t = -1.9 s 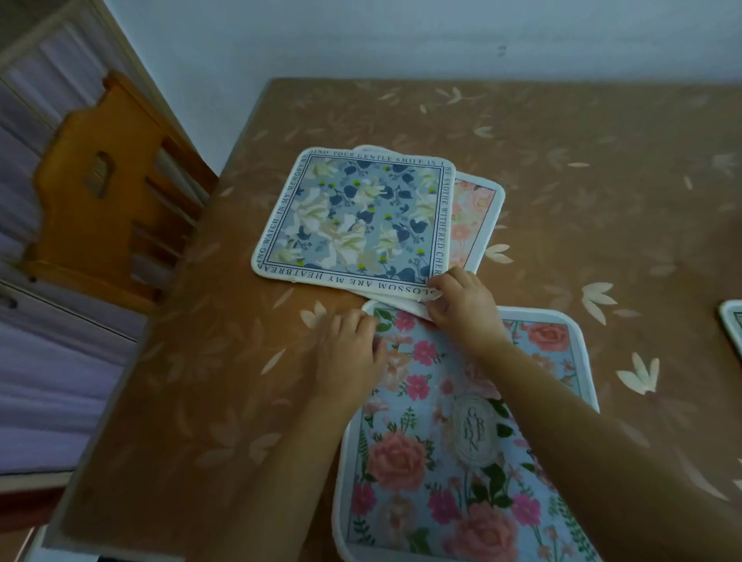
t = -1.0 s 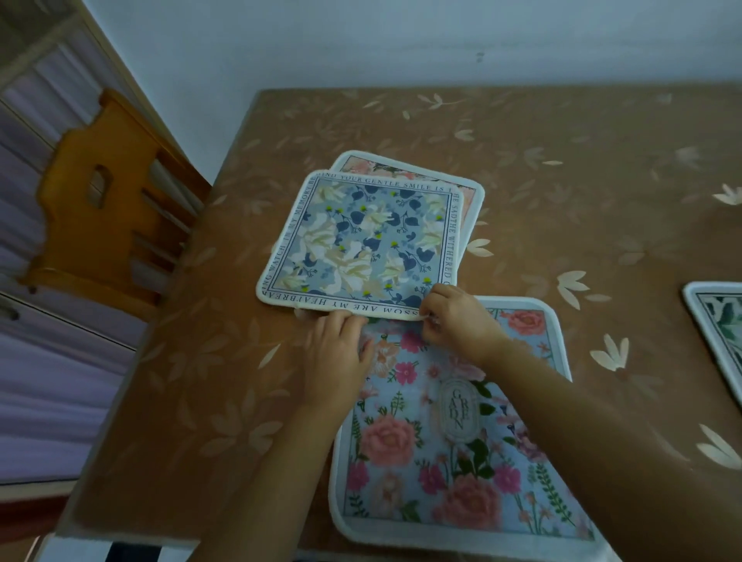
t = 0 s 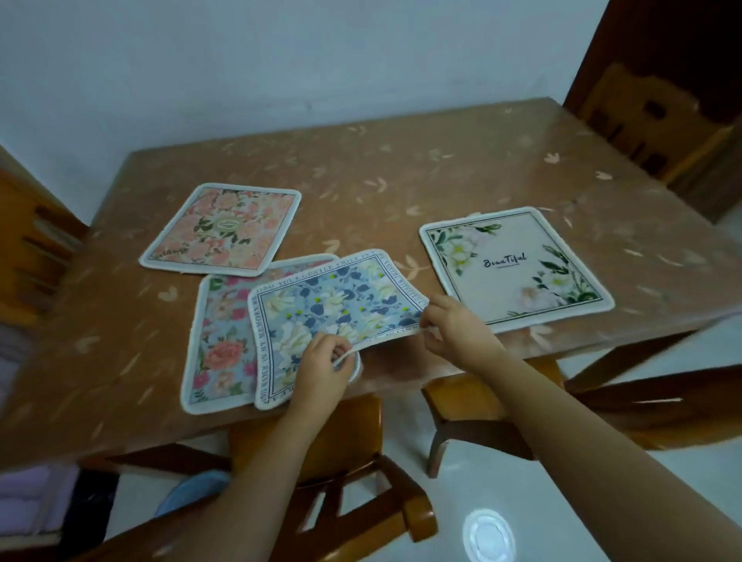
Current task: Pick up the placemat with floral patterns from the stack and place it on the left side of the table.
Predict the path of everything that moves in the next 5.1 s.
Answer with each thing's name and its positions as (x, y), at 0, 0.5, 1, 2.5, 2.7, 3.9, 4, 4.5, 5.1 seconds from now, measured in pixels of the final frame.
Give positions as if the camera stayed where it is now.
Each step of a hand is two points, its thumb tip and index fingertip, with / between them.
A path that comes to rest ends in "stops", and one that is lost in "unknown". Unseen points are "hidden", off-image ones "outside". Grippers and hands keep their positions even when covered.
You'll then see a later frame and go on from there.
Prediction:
blue placemat with white flowers and lettered border: (334, 308) (482, 285) (569, 238) (661, 174) (665, 176) (638, 195) (637, 197) (638, 190) (578, 149)
left hand: (348, 356)/(351, 352) (495, 323)/(501, 318) (590, 280)/(598, 276) (681, 209)/(684, 204) (692, 217)/(696, 212) (677, 195)/(670, 203) (674, 194)/(668, 201) (674, 194)/(674, 194) (624, 173)/(620, 178)
right hand: (427, 331)/(425, 323) (572, 288)/(567, 283) (654, 263)/(649, 258) (704, 170)/(699, 170) (708, 179)/(704, 179) (643, 170)/(635, 174) (640, 171)/(631, 176) (628, 168)/(633, 163) (593, 141)/(595, 140)

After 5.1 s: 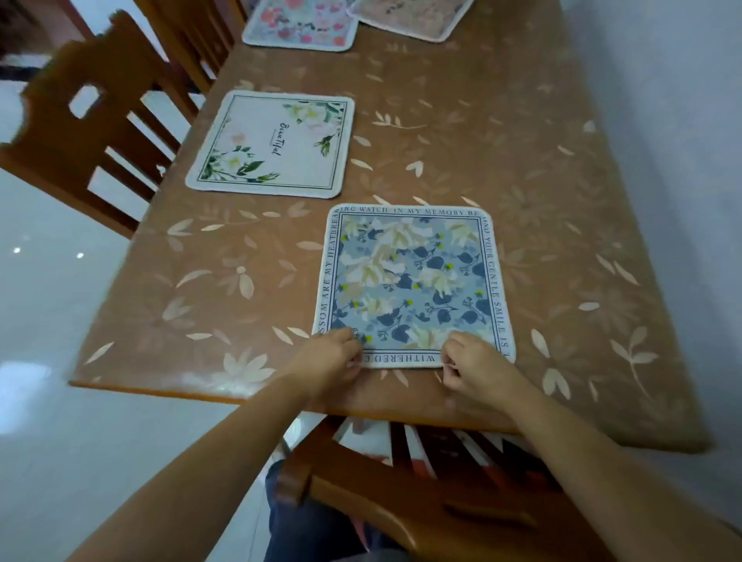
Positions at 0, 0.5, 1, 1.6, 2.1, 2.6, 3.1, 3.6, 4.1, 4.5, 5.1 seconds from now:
blue placemat with white flowers and lettered border: (412, 280) (450, 279) (449, 264) (439, 267) (439, 267) (437, 273) (431, 266) (409, 255) (405, 257) (405, 257) (399, 257)
left hand: (357, 360)/(353, 353) (404, 354)/(401, 340) (362, 325)/(363, 316) (483, 374)/(471, 360) (478, 378)/(466, 358) (398, 370)/(391, 341) (353, 343)/(351, 338) (343, 316)/(341, 306) (449, 361)/(435, 338) (462, 350)/(452, 338) (392, 367)/(387, 360)
right hand: (454, 365)/(453, 363) (504, 376)/(502, 360) (454, 356)/(453, 353) (506, 348)/(500, 336) (516, 370)/(511, 355) (415, 361)/(416, 353) (479, 350)/(480, 339) (435, 347)/(435, 344) (474, 341)/(473, 335) (488, 345)/(487, 337) (466, 335)/(458, 317)

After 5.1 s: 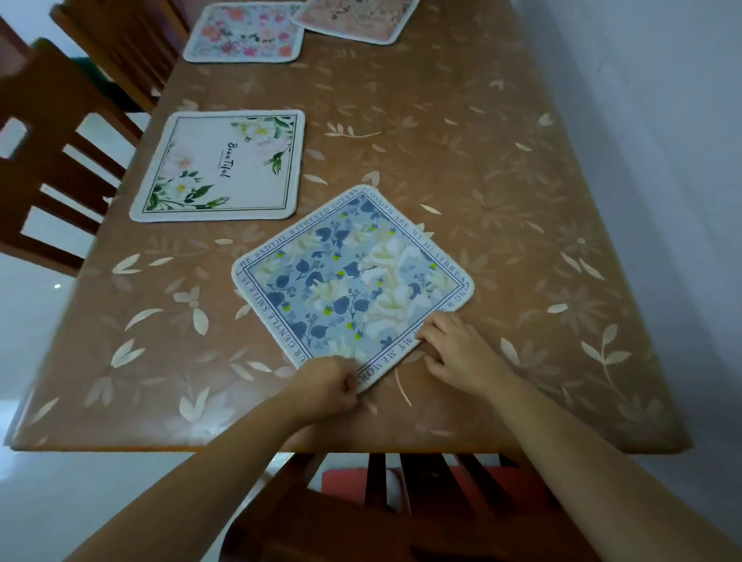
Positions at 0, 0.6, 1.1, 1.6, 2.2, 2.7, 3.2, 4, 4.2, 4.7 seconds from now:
blue placemat with white flowers and lettered border: (354, 278) (340, 287) (413, 293) (418, 298) (407, 300) (407, 298) (413, 299) stops
left hand: (357, 395)/(350, 389) (278, 403)/(275, 397) (333, 380)/(330, 379) (340, 393)/(330, 395) (338, 400)/(327, 390) (336, 400)/(329, 397) (337, 394)/(332, 392) stops
right hand: (430, 352)/(420, 334) (408, 348)/(407, 345) (470, 382)/(468, 379) (490, 399)/(489, 396) (478, 392)/(475, 388) (481, 394)/(477, 390) (485, 396)/(481, 392) stops

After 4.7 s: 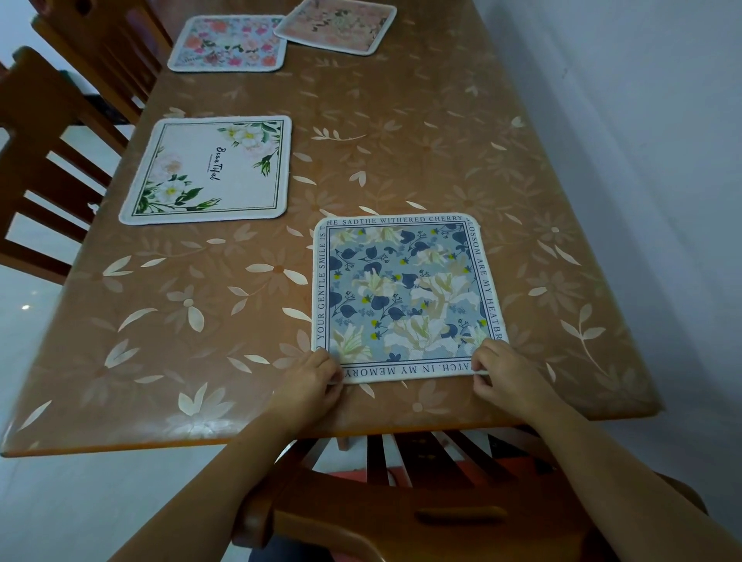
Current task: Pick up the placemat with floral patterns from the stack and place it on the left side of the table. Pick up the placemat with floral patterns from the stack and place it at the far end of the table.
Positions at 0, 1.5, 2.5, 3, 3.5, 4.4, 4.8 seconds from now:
blue placemat with white flowers and lettered border: (405, 292) (413, 265) stops
left hand: (340, 377)/(333, 377) (202, 364)/(184, 318) outside outside outside outside outside
right hand: (478, 373)/(477, 369) (251, 332)/(254, 287) outside outside outside outside outside

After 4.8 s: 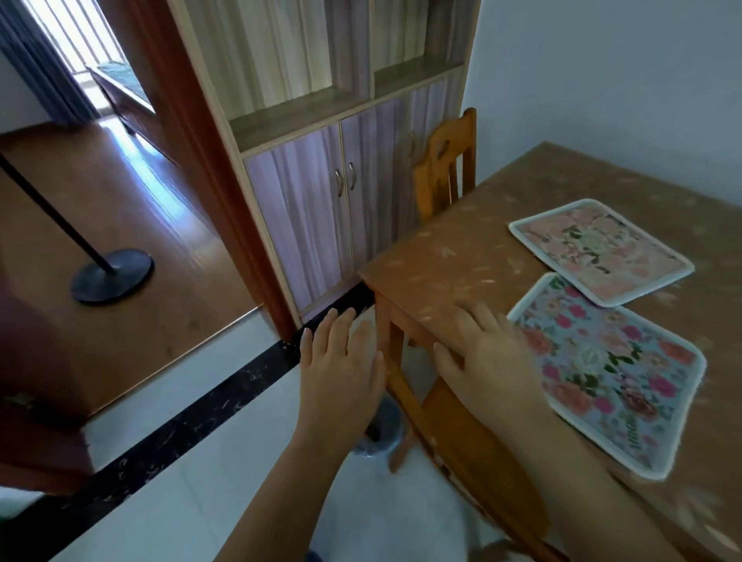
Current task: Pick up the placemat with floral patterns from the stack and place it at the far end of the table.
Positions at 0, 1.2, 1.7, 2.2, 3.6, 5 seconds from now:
peach-pink floral placemat: (598, 248) (598, 248) (598, 248) (598, 248) (591, 248) (571, 223)
left hand: (373, 359)/(363, 328) (333, 145)/(339, 134) (413, 125)/(425, 113) (472, 128)/(489, 119) (545, 204)/(558, 210) (526, 191)/(528, 186)
right hand: (442, 347)/(449, 316) (341, 150)/(359, 139) (412, 123)/(434, 121) (472, 139)/(497, 133) (527, 209)/(537, 217) (511, 205)/(511, 206)

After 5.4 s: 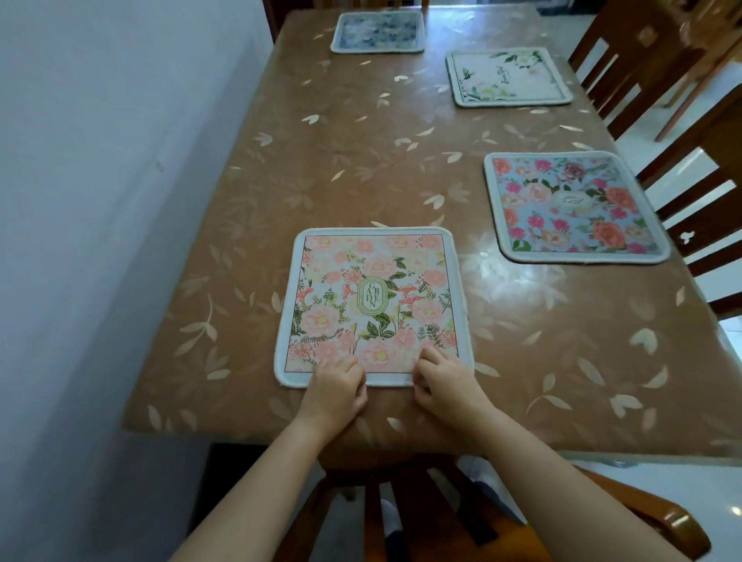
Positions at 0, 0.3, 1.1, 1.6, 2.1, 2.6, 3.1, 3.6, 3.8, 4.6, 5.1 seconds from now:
peach-pink floral placemat: (372, 299) (373, 300) (374, 302) (382, 306) (387, 309) (388, 310) stops
left hand: (356, 385)/(354, 386) (338, 392)/(338, 388) (331, 391)/(331, 389) (338, 394)/(338, 392) (326, 398)/(325, 394) stops
right hand: (418, 378)/(421, 373) (434, 386)/(434, 377) (459, 404)/(457, 393) (459, 388)/(458, 383) (471, 394)/(470, 389) (469, 395)/(472, 391) (470, 395)/(472, 391) (470, 396)/(471, 391) (469, 398)/(471, 394) (467, 401)/(468, 396) (468, 406)/(470, 402)

